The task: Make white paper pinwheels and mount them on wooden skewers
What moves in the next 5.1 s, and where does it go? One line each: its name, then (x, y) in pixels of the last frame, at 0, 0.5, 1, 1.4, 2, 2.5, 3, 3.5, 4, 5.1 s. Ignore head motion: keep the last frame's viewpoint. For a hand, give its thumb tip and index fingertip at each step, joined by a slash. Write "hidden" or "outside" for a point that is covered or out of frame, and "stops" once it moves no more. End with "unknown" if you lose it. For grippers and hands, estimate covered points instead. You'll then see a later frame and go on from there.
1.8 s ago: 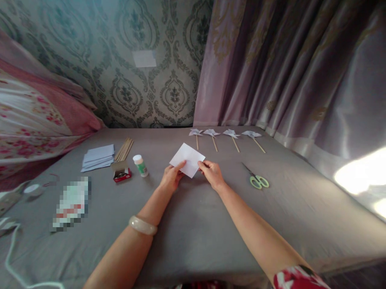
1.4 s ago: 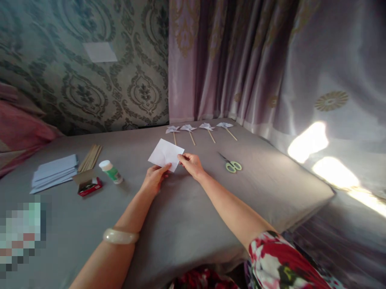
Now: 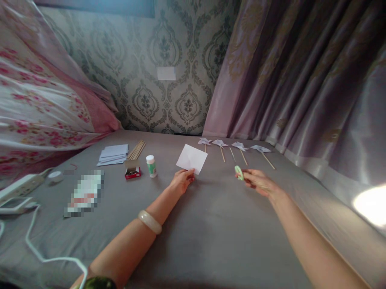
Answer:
white paper square: (192, 159) (190, 147) (190, 144) (193, 145) stops
green-handled scissors: (238, 169) (209, 164) (203, 174) stops
left hand: (197, 170)/(193, 171) (196, 156)/(191, 159) (195, 154)/(192, 157) (197, 156)/(195, 158) stops
right hand: (237, 176)/(238, 177) (206, 161)/(207, 171) (196, 175)/(203, 183) stops

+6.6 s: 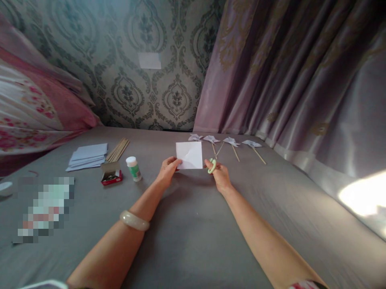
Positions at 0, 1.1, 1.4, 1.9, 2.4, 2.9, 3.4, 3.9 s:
white paper square: (189, 155) (198, 155) (192, 149) (177, 137) (182, 139) stops
green-handled scissors: (214, 162) (217, 161) (215, 160) (194, 174) stops
left hand: (183, 161)/(182, 162) (199, 167)/(194, 170) (194, 163)/(190, 165) (182, 151)/(179, 155) (187, 153)/(183, 157) stops
right hand: (205, 161)/(207, 168) (208, 160)/(211, 166) (205, 160)/(207, 166) (185, 177)/(193, 181) stops

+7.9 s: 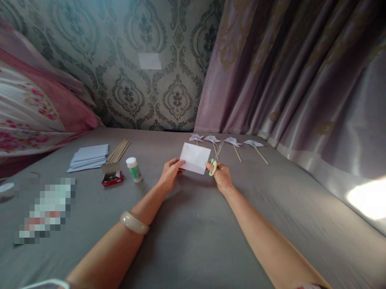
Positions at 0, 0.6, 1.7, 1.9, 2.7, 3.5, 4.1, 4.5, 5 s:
white paper square: (195, 158) (195, 154) (177, 141) (181, 143) stops
green-handled scissors: (215, 162) (214, 161) (197, 174) stops
right hand: (205, 163)/(207, 168) (205, 163)/(206, 166) (188, 174)/(193, 185) (187, 176)/(192, 188) (188, 176)/(193, 188) (187, 177)/(195, 187) stops

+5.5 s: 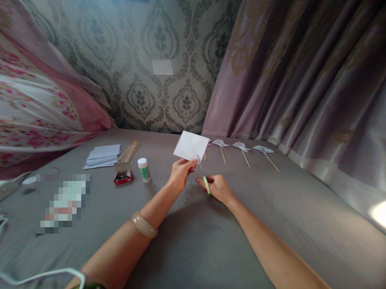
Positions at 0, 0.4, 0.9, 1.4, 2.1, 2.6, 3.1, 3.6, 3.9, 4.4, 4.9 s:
white paper square: (192, 147) (193, 148) (193, 148) (192, 147) (186, 147) (197, 155) (205, 166) (206, 161) (207, 159) (189, 148) (190, 148)
green-handled scissors: (205, 178) (205, 178) (205, 177) (205, 178) (208, 177) (226, 166) (224, 166) (224, 166) (225, 166) (211, 175) (204, 181)
left hand: (199, 161)/(195, 163) (200, 162)/(196, 164) (200, 161)/(196, 164) (200, 161)/(196, 164) (189, 159)/(185, 162) (192, 164)/(190, 164) (195, 166)/(194, 167) (200, 166)/(195, 168) (206, 171)/(200, 172) (194, 160)/(188, 163) (195, 160)/(189, 162)
right hand: (196, 180)/(204, 190) (197, 180)/(205, 189) (196, 179)/(205, 190) (196, 179)/(206, 190) (197, 185)/(203, 186) (217, 164)/(217, 170) (213, 169)/(217, 173) (214, 167)/(218, 173) (216, 165)/(219, 172) (202, 173)/(205, 185) (196, 181)/(203, 193)

